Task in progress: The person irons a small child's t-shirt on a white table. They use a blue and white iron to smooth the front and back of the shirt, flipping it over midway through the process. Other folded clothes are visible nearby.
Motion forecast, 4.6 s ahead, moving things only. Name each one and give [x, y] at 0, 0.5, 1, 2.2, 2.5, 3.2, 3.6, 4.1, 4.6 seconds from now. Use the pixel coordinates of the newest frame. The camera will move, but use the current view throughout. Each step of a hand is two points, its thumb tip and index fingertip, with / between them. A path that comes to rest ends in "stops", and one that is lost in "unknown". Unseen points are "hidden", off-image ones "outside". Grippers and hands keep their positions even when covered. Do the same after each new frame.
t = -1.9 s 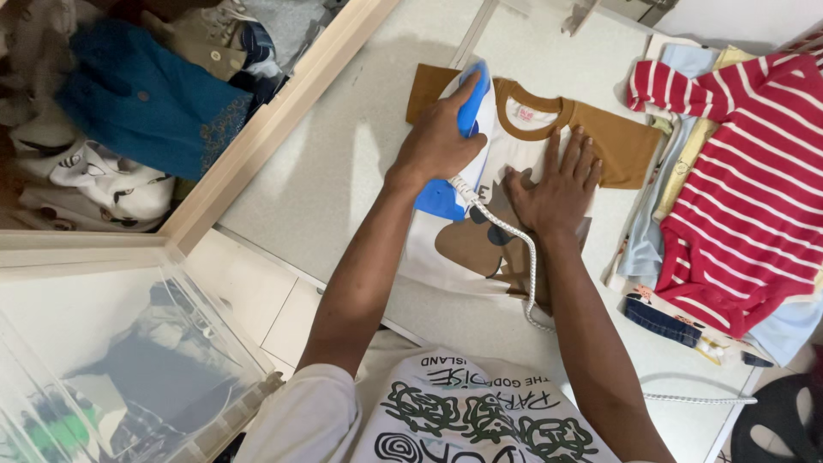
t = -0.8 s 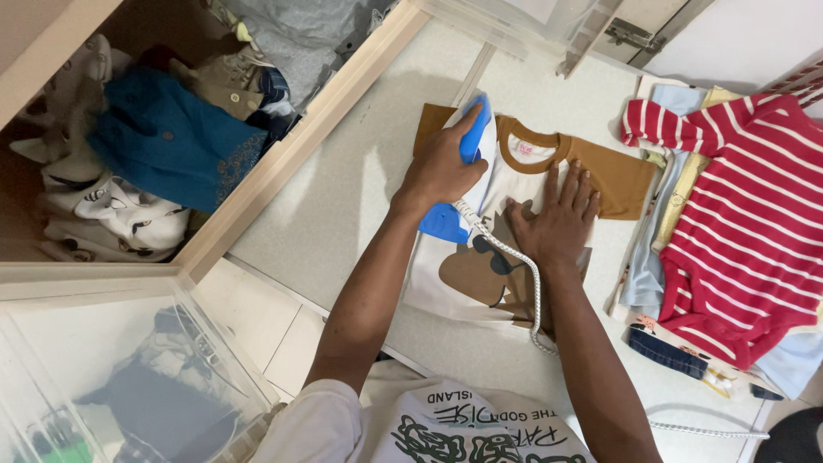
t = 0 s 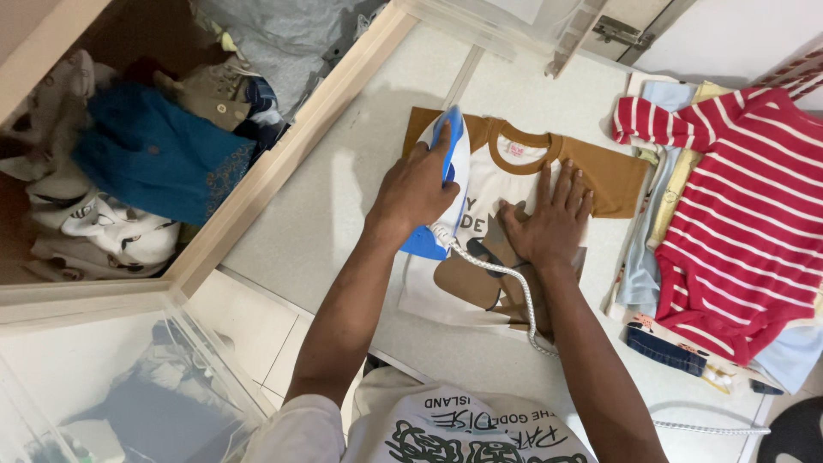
blue and white iron: [436, 184] [442, 165] [430, 195] [443, 198] [463, 187] [450, 197] [463, 187] [454, 166] [461, 205]
left hand: [451, 187]/[442, 118] [459, 161]/[447, 98] [445, 198]/[434, 134] [462, 203]/[457, 140] [469, 168]/[476, 121] [466, 182]/[469, 137] [475, 170]/[487, 124] [467, 146]/[476, 106] [468, 199]/[487, 156]

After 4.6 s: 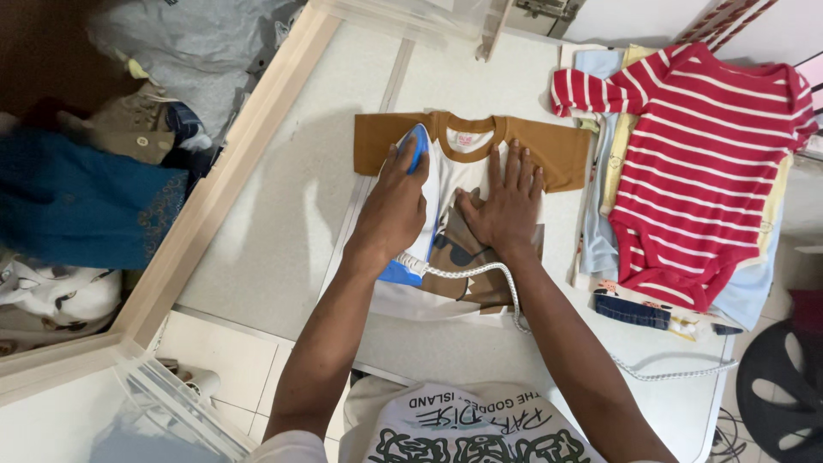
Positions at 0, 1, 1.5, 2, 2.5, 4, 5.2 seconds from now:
blue and white iron: [406, 206] [395, 178] [392, 172] [394, 179] [396, 170] [465, 253] [463, 273]
left hand: [412, 198]/[423, 153] [404, 156]/[392, 110] [426, 208]/[403, 170] [419, 171]/[393, 105] [400, 162]/[401, 106] [423, 266]/[423, 232] [420, 267]/[415, 229]
right hand: [457, 191]/[500, 145] [459, 193]/[498, 148] [458, 194]/[499, 151] [459, 193]/[499, 148] [460, 189]/[500, 146] [482, 283]/[469, 226] [473, 292]/[461, 237]

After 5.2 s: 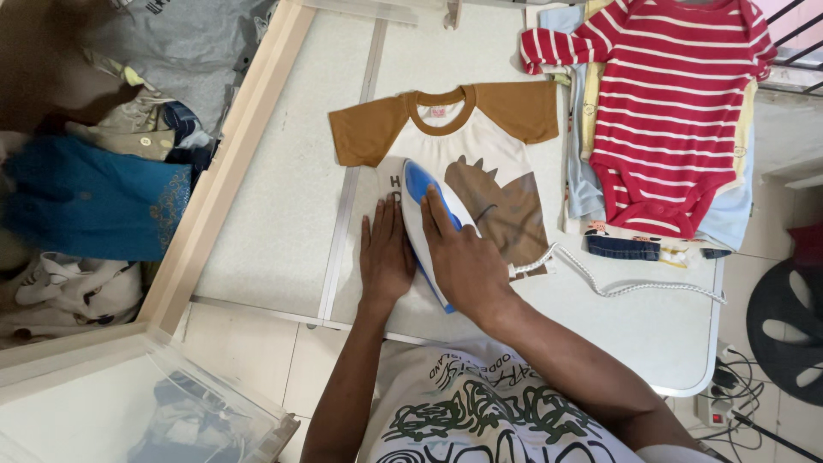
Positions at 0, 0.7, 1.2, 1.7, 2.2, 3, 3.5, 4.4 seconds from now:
blue and white iron: [440, 231] [422, 217] [407, 225] [416, 271] [441, 296] [513, 301] [566, 295] [590, 270]
left hand: [403, 238]/[394, 203] [413, 294]/[390, 255] [413, 305]/[389, 270] [415, 309]/[371, 263] [380, 297]/[375, 252] [428, 276]/[412, 242] [430, 284]/[409, 244] [501, 242]/[487, 204]
right hand: [452, 248]/[433, 198] [440, 232]/[416, 182] [427, 237]/[403, 190] [440, 287]/[409, 251] [471, 309]/[426, 291] [551, 320]/[504, 293] [594, 315]/[565, 272] [610, 289]/[600, 249]

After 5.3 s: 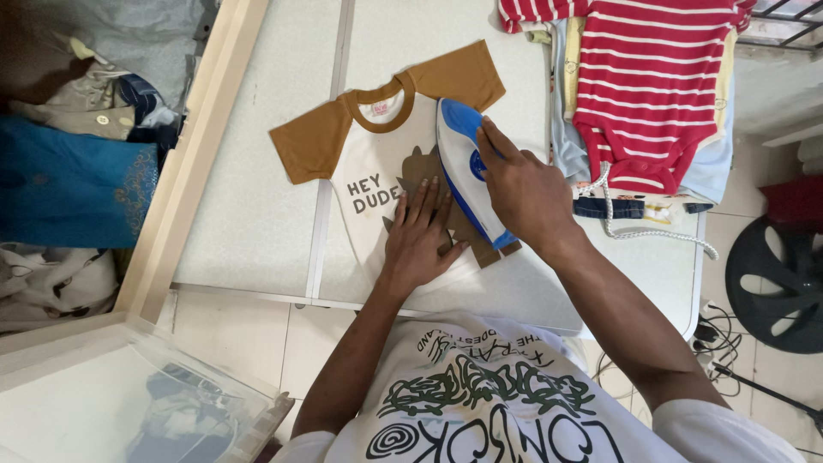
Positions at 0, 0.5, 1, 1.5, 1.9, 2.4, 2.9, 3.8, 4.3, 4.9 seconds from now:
blue and white iron: [477, 171] [503, 202] [500, 183] [494, 135] [514, 108] [463, 121] [518, 112] [565, 100] [564, 151] [552, 163]
left hand: [468, 243]/[446, 191] [467, 241]/[443, 188] [467, 254]/[447, 194] [450, 211]/[437, 167] [452, 215]/[439, 174] [438, 179]/[419, 142] [433, 181]/[417, 144] [524, 217]/[518, 160] [510, 236]/[512, 185] [511, 229]/[512, 174]
right hand: [488, 175]/[482, 134] [518, 216]/[511, 173] [513, 197]/[514, 150] [501, 138]/[503, 92] [519, 105]/[527, 57] [483, 121]/[463, 73] [528, 111]/[529, 64] [560, 161]/[598, 134] [536, 221]/[597, 210] [519, 224]/[537, 209]

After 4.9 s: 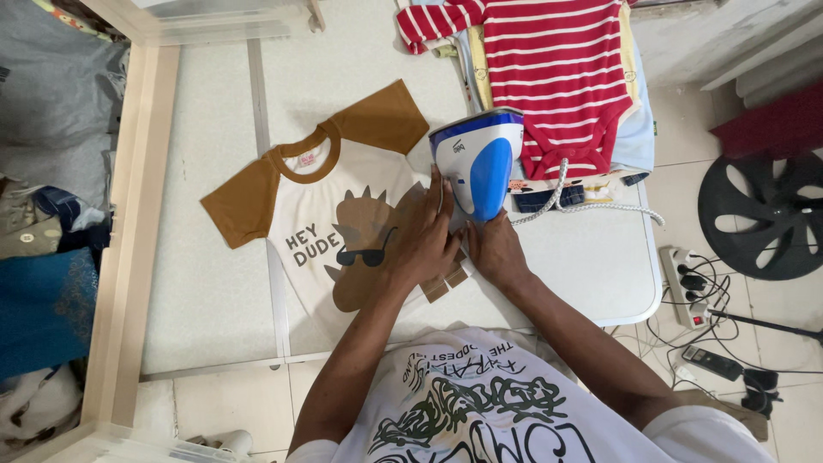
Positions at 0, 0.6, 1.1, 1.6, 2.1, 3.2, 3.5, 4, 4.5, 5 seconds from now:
white child's t-shirt with brown sleeves: [350, 225] [350, 225] [311, 242] [287, 258] [274, 249] [306, 210] [311, 216] [319, 192] [340, 195] [340, 195]
left hand: [460, 234]/[445, 181] [445, 233]/[430, 191] [392, 251]/[390, 227] [340, 269]/[336, 262] [308, 268]/[293, 263] [298, 286]/[280, 273] [284, 303]/[254, 286] [278, 310]/[248, 293] [304, 187]/[296, 171] [253, 178]/[208, 178]
right hand: [471, 225]/[484, 206] [488, 251]/[509, 217] [415, 231]/[391, 205] [370, 212]/[352, 193] [373, 159]/[364, 149] [235, 194]/[204, 180] [270, 190]/[254, 160] [282, 157]/[270, 121] [291, 166]/[277, 128] [296, 168]/[285, 130]

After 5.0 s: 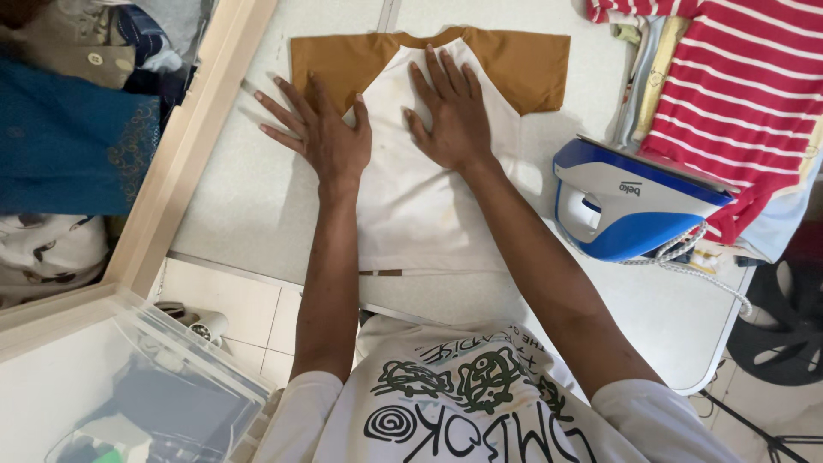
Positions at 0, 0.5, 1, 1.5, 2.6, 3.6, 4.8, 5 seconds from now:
blue and white iron: [630, 202] [630, 202] [630, 202] [630, 202] [620, 190] [575, 105] [506, 114] [507, 116]
left hand: [357, 101]/[309, 79] [416, 91]/[399, 49] [417, 92]/[398, 49] [417, 91]/[400, 49] [412, 107]/[393, 62] [474, 189]/[468, 144] [444, 132]/[427, 86] [444, 132]/[428, 86]
right hand: [407, 111]/[416, 63] [422, 104]/[425, 63] [448, 114]/[485, 63] [426, 197]/[440, 146] [566, 216]/[609, 227] [583, 103]/[597, 25] [513, 132]/[514, 57] [530, 130]/[518, 54]

